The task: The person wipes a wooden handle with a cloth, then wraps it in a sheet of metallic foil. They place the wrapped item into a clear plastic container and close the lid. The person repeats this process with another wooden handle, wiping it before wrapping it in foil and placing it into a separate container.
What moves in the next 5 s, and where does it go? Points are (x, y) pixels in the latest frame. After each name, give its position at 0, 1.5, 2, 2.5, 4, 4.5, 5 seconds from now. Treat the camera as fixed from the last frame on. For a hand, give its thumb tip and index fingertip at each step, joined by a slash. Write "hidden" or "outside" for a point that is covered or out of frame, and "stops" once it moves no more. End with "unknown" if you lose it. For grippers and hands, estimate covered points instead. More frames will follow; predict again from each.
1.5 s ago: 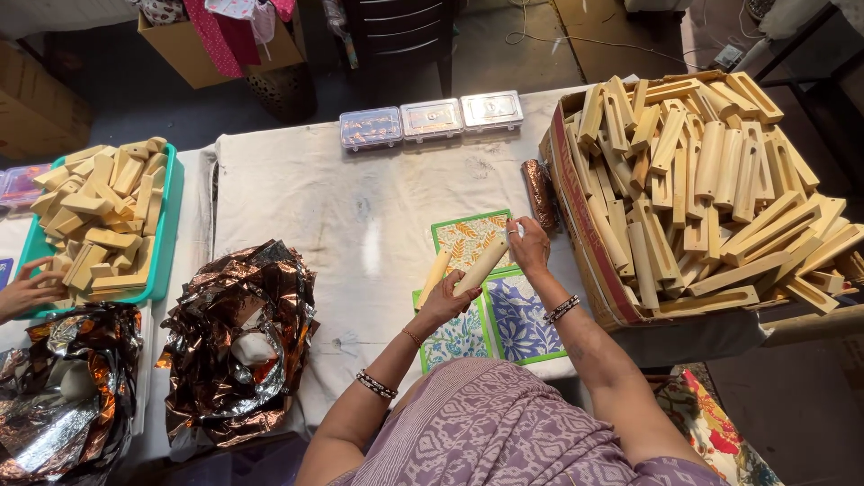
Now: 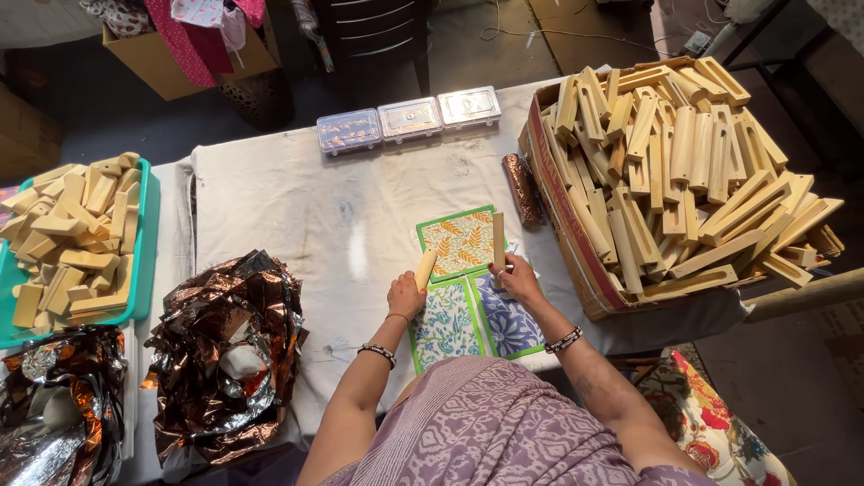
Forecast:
grooved wooden handle: (498, 240) (441, 266) (442, 310) (439, 306) (436, 309) (448, 296) (506, 255)
white wiping cloth: (514, 258) (491, 291) stops
copper foil sheet: hidden hidden hidden hidden (260, 324) (383, 244) (434, 260)
left hand: (425, 290)/(413, 277) (442, 266)/(436, 259) (429, 317)/(431, 301) (426, 318)/(425, 300) (232, 294)/(226, 293) (339, 226)/(333, 205) (447, 291)/(453, 283)
right hand: (489, 263)/(494, 256) (455, 285)/(455, 261) (468, 313)/(451, 293) (468, 309)/(449, 292) (467, 316)/(450, 296) (474, 306)/(460, 290) (511, 275)/(520, 257)

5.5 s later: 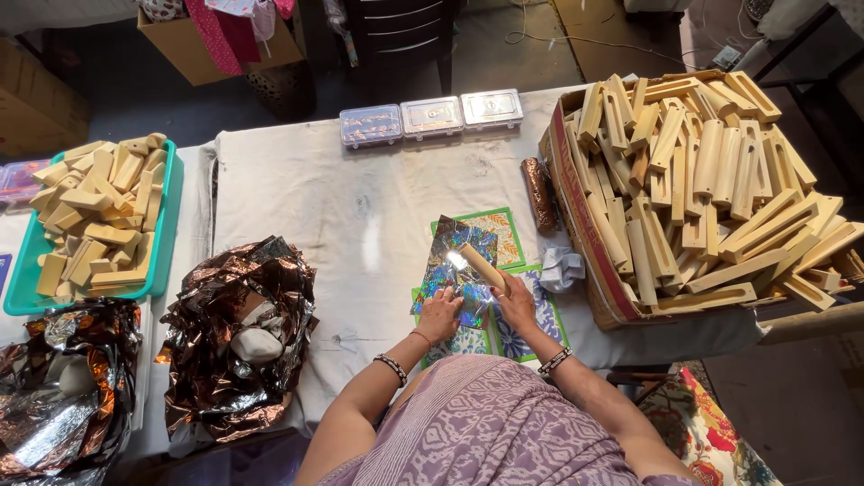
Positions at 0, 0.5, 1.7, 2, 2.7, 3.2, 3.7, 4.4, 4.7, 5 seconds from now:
grooved wooden handle: (483, 267) (516, 242) (460, 296) (458, 291) (457, 293) (458, 294) (456, 294) (472, 292) (462, 290) (464, 296)
left hand: (458, 322)/(463, 302) (452, 323)/(458, 301) (445, 310)/(447, 301) (449, 311)/(443, 305) (444, 305)/(443, 295) (442, 296)/(443, 290) (431, 278)/(438, 270) (445, 295)/(454, 280) (445, 296)/(453, 280) (447, 296)/(451, 289)
right hand: (494, 286)/(500, 267) (518, 260)/(528, 247) (478, 304)/(468, 289) (480, 297)/(469, 282) (468, 312)/(466, 280) (480, 302)/(465, 286) (479, 296)/(475, 285) (501, 279)/(504, 275) (476, 300)/(473, 283) (483, 298)/(471, 287)

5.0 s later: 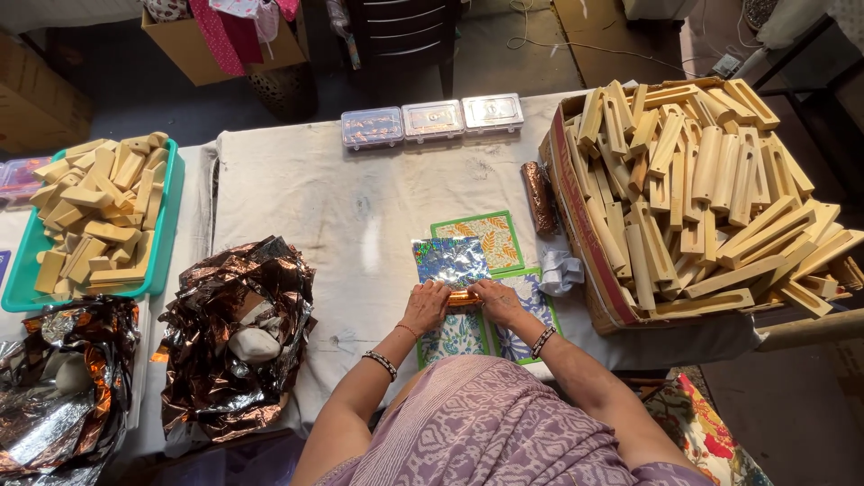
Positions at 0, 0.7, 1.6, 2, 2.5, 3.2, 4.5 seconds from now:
copper foil sheet: (452, 270) (447, 273) (448, 280) (449, 285) (450, 285) (453, 291) (454, 294)

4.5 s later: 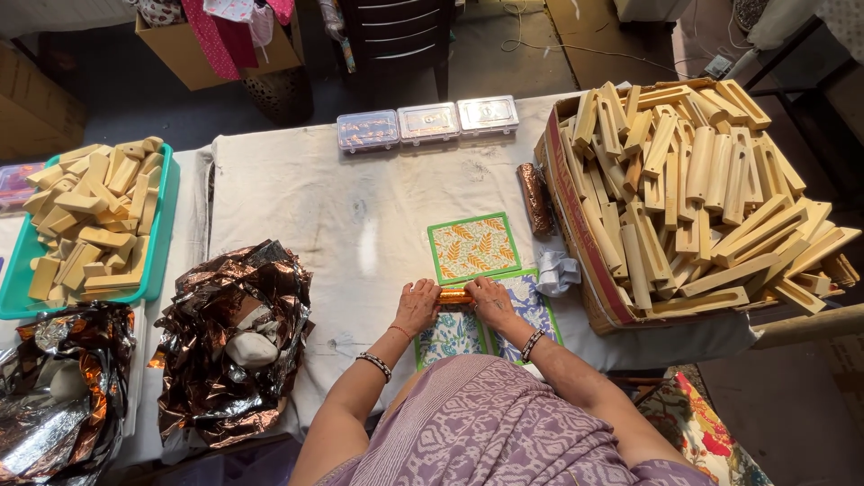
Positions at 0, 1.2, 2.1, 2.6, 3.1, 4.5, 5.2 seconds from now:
grooved wooden handle: (454, 296) (451, 242) (444, 239) (464, 234) (470, 234) (468, 250) (472, 279)
copper foil sheet: (454, 296) (451, 242) (444, 239) (464, 234) (470, 234) (468, 250) (472, 279)
left hand: (437, 301)/(440, 291) (442, 257)/(439, 225) (440, 240)/(431, 229) (445, 235)/(445, 223) (436, 237)/(436, 226) (441, 253)/(441, 239) (391, 286)/(379, 279)
right hand: (470, 305)/(466, 289) (478, 255)/(464, 256) (465, 263)/(462, 236) (505, 226)/(490, 220) (576, 201)/(521, 186) (498, 264)/(491, 242) (489, 294)/(485, 284)

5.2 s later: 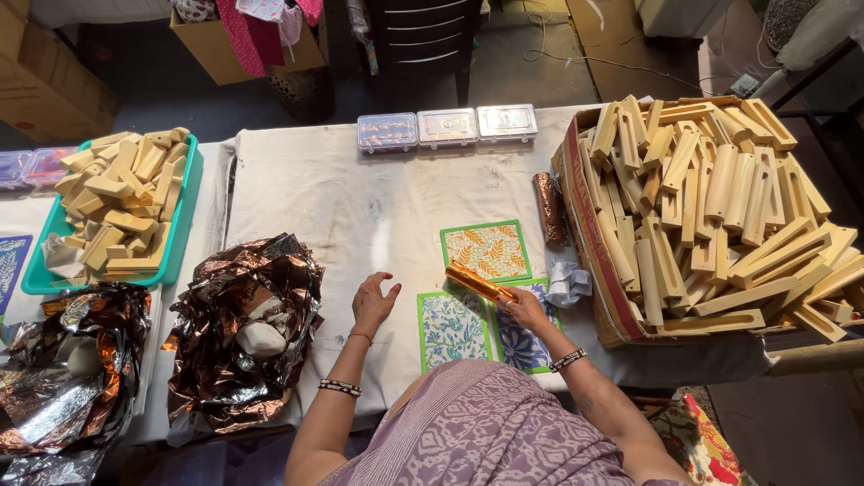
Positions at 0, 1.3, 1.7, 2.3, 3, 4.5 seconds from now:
grooved wooden handle: (482, 283) (484, 289) (485, 290) (484, 288) (503, 278) (504, 280)
copper foil sheet: (482, 283) (484, 289) (485, 290) (484, 288) (503, 278) (504, 280)
clear plastic container: hidden hidden hidden (323, 450) (427, 249) (417, 269)
right hand: (498, 298)/(495, 289) (504, 297)/(497, 299) (504, 297)/(497, 298) (504, 296)/(497, 298) (518, 290)/(508, 292) (519, 291)/(509, 294)

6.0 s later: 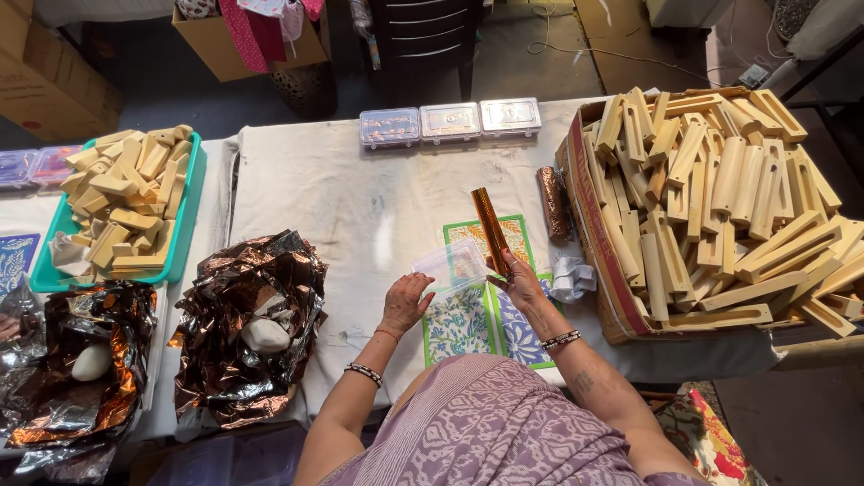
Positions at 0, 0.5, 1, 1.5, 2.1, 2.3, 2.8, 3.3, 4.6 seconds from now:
grooved wooden handle: (491, 232) (483, 241) (480, 250) (500, 238) (486, 286) (472, 294) (459, 294) (460, 294) (465, 289)
copper foil sheet: (491, 232) (483, 241) (480, 250) (500, 238) (486, 286) (472, 294) (459, 294) (460, 294) (465, 289)
left hand: (435, 298)/(432, 277) (436, 308)/(431, 269) (435, 302)/(433, 278) (419, 255)/(418, 252) (426, 266)/(434, 263) (427, 261)/(434, 259) (435, 281)/(412, 272) (445, 299)/(443, 291) (391, 317)/(385, 306)
right hand: (506, 251)/(496, 249) (499, 258)/(490, 257) (499, 265)/(490, 270) (517, 259)/(509, 253) (511, 288)/(506, 273) (496, 294)/(490, 281) (491, 288)/(479, 279) (494, 290)/(480, 283) (545, 213)/(552, 201)

